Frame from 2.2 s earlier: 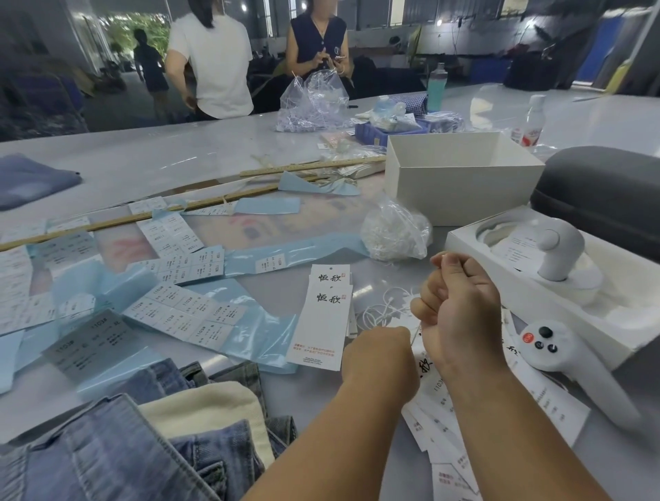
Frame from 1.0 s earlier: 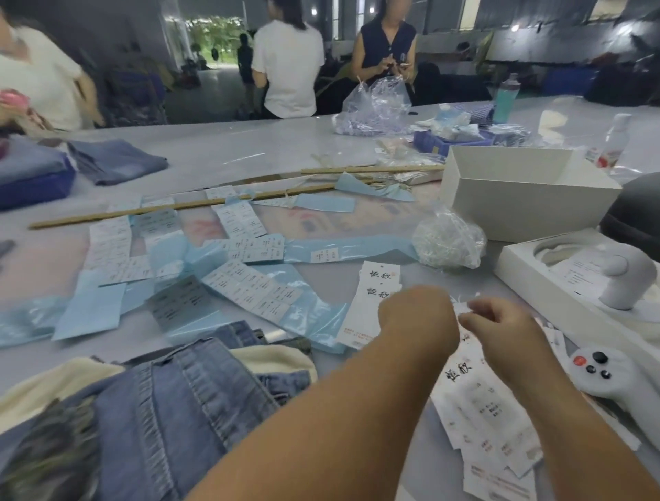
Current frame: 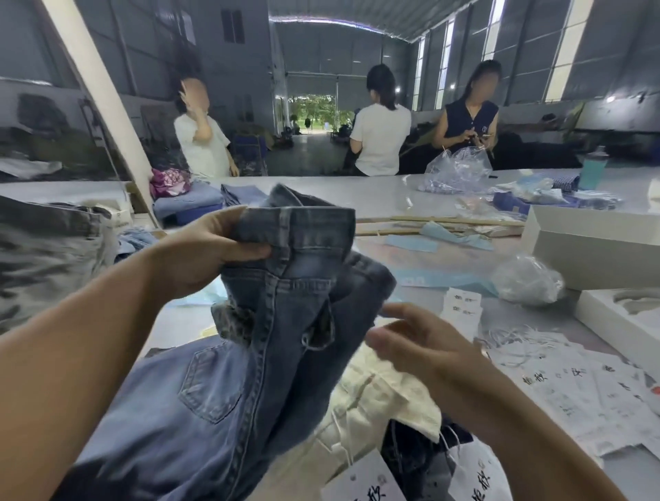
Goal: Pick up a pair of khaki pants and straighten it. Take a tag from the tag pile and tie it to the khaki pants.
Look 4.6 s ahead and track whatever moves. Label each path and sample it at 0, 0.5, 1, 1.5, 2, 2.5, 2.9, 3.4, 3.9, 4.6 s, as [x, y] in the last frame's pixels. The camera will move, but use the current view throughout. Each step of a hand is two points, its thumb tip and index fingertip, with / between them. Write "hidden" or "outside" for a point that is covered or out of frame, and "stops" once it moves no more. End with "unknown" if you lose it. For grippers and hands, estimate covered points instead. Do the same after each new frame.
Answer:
blue jeans with patterned pocket flap: [268, 351] [252, 319] [168, 304] outside outside outside outside outside [39, 238] [39, 238]
off-white pants: [356, 418] [356, 418] [356, 418] hidden hidden hidden hidden hidden [267, 370] [258, 387]
left hand: [270, 268]/[282, 233] [205, 212]/[216, 212] [115, 279]/[140, 267] outside outside outside [20, 261]/outside [60, 277]/[7, 249] [278, 302]/[269, 320] [269, 292]/[257, 287]
right hand: [370, 337]/[365, 306] [283, 278]/[281, 249] [196, 226]/[204, 215] [32, 209]/[81, 186] [14, 272]/[80, 240] [2, 278]/[60, 241] outside/[35, 259] [73, 334]/[90, 330] [274, 346]/[277, 332] [344, 310]/[367, 339]

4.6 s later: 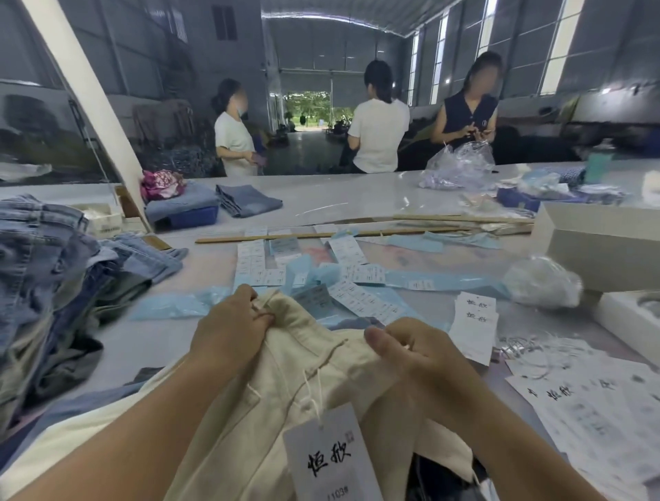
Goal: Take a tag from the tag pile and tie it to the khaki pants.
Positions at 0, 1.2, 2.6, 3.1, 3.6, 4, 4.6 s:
off-white pants: [263, 424] [186, 415] stops
white paper hang tag: [332, 460] [346, 426] [353, 428] [364, 429] [350, 431] [370, 451] [451, 446]
white tag string: [312, 395] [310, 364] [324, 362] [327, 360] [321, 361] [340, 373] [427, 390]
left hand: [271, 306]/[257, 301] [315, 378]/[323, 365] [330, 361]/[331, 360] [332, 365]/[328, 369] [319, 350]/[315, 353] [323, 356]/[323, 355] [404, 399]/[403, 379]
right hand: [359, 332]/[385, 363] [313, 369]/[323, 367] [324, 347]/[334, 361] [328, 347]/[338, 362] [333, 345]/[344, 362] [366, 365]/[376, 377] [453, 354]/[459, 370]

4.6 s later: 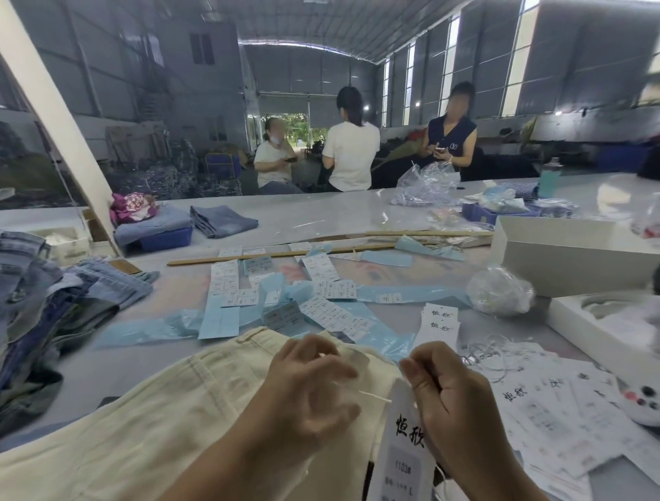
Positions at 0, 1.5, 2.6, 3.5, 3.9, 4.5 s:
off-white pants: [196, 429] [196, 429] [306, 415] [167, 482] [138, 480] [116, 476]
white paper hang tag: [404, 449] [520, 447] [523, 428] stops
white tag string: [375, 396] [515, 348] hidden hidden hidden hidden
left hand: [359, 407]/[358, 388] [490, 398]/[483, 393] [339, 346]/[304, 348] [301, 397]/[275, 372] [310, 399]/[309, 397] [251, 352]/[266, 376]
right hand: [401, 361]/[408, 376] [543, 307]/[534, 314] [391, 373]/[407, 394] [355, 390]/[358, 331] [344, 379]/[324, 327] [297, 330]/[302, 283]

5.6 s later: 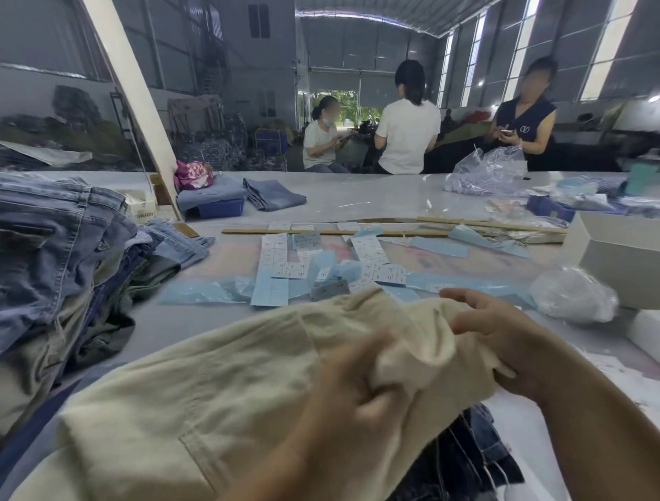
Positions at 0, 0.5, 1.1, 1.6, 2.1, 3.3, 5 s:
off-white pants: [253, 403] [317, 419] [352, 407] [240, 320] [23, 254] outside [180, 321]
left hand: [402, 389]/[418, 382] [412, 357]/[377, 326] [440, 351]/[419, 319] [311, 292]/[314, 273] [194, 210]/[182, 204] [24, 242]/outside [226, 342]/[232, 338]
right hand: [443, 334]/[431, 301] [447, 338]/[434, 315] [462, 382]/[439, 314] [370, 236]/[332, 224] [201, 251]/[183, 226] [58, 261]/[83, 250] [255, 316]/[297, 300]

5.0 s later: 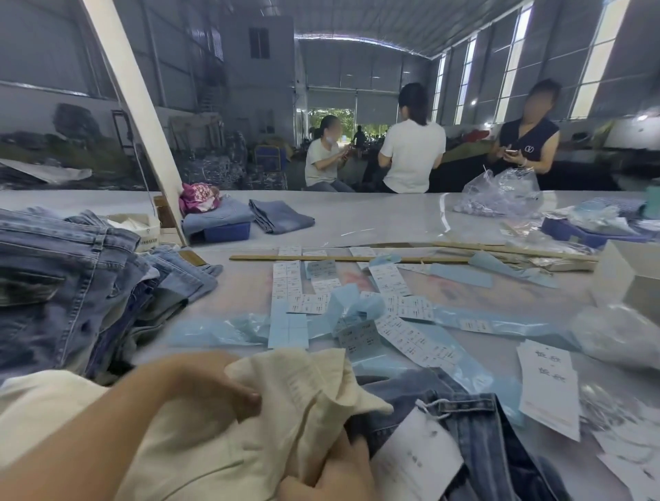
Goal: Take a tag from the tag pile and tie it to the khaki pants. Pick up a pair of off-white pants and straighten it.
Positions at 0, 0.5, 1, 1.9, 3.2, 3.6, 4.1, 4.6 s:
off-white pants: [227, 439] [109, 449] hidden outside outside [93, 316] stops
white paper hang tag: [415, 460] [415, 460] [415, 460] [415, 460] [415, 460] [415, 460] [395, 500] [416, 500]
white tag string: [431, 407] [431, 407] [431, 407] [431, 407] [431, 407] [431, 407] [431, 407] [447, 420]
left hand: [256, 415]/[257, 401] [178, 383]/[195, 360] outside outside [19, 359]/outside [349, 401]/[334, 376] [451, 479]/[411, 415] [439, 426]/[451, 431]
right hand: [302, 398]/[341, 364] [263, 437]/[260, 391] [31, 346]/outside [6, 329]/[32, 295] [66, 405]/[87, 393] [366, 463]/[338, 431] [470, 452]/[455, 399] [456, 422]/[443, 405]

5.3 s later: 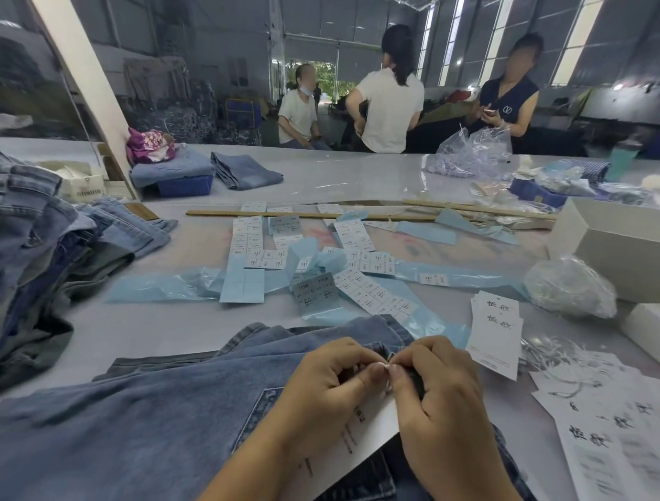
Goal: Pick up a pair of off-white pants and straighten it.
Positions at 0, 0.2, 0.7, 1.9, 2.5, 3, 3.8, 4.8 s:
white paper hang tag: [345, 442] [343, 441] [332, 445] [333, 447] [329, 447] [330, 456] [320, 437] [392, 466]
white tag string: [388, 367] [384, 366] [383, 376] [377, 373] [390, 368] [383, 371] [361, 351] [413, 367]
left hand: [386, 368]/[395, 371] [379, 364]/[387, 371] [384, 367]/[383, 374] [375, 364]/[373, 374] [360, 355]/[360, 358] [377, 375]/[381, 381] [348, 337]/[350, 352] [380, 286]/[391, 317]
right hand: [391, 372]/[385, 378] [390, 376]/[387, 381] [376, 388]/[377, 372] [384, 379]/[377, 388] [380, 391]/[395, 412] [390, 377]/[379, 374] [386, 382]/[384, 391] [441, 383]/[387, 400]

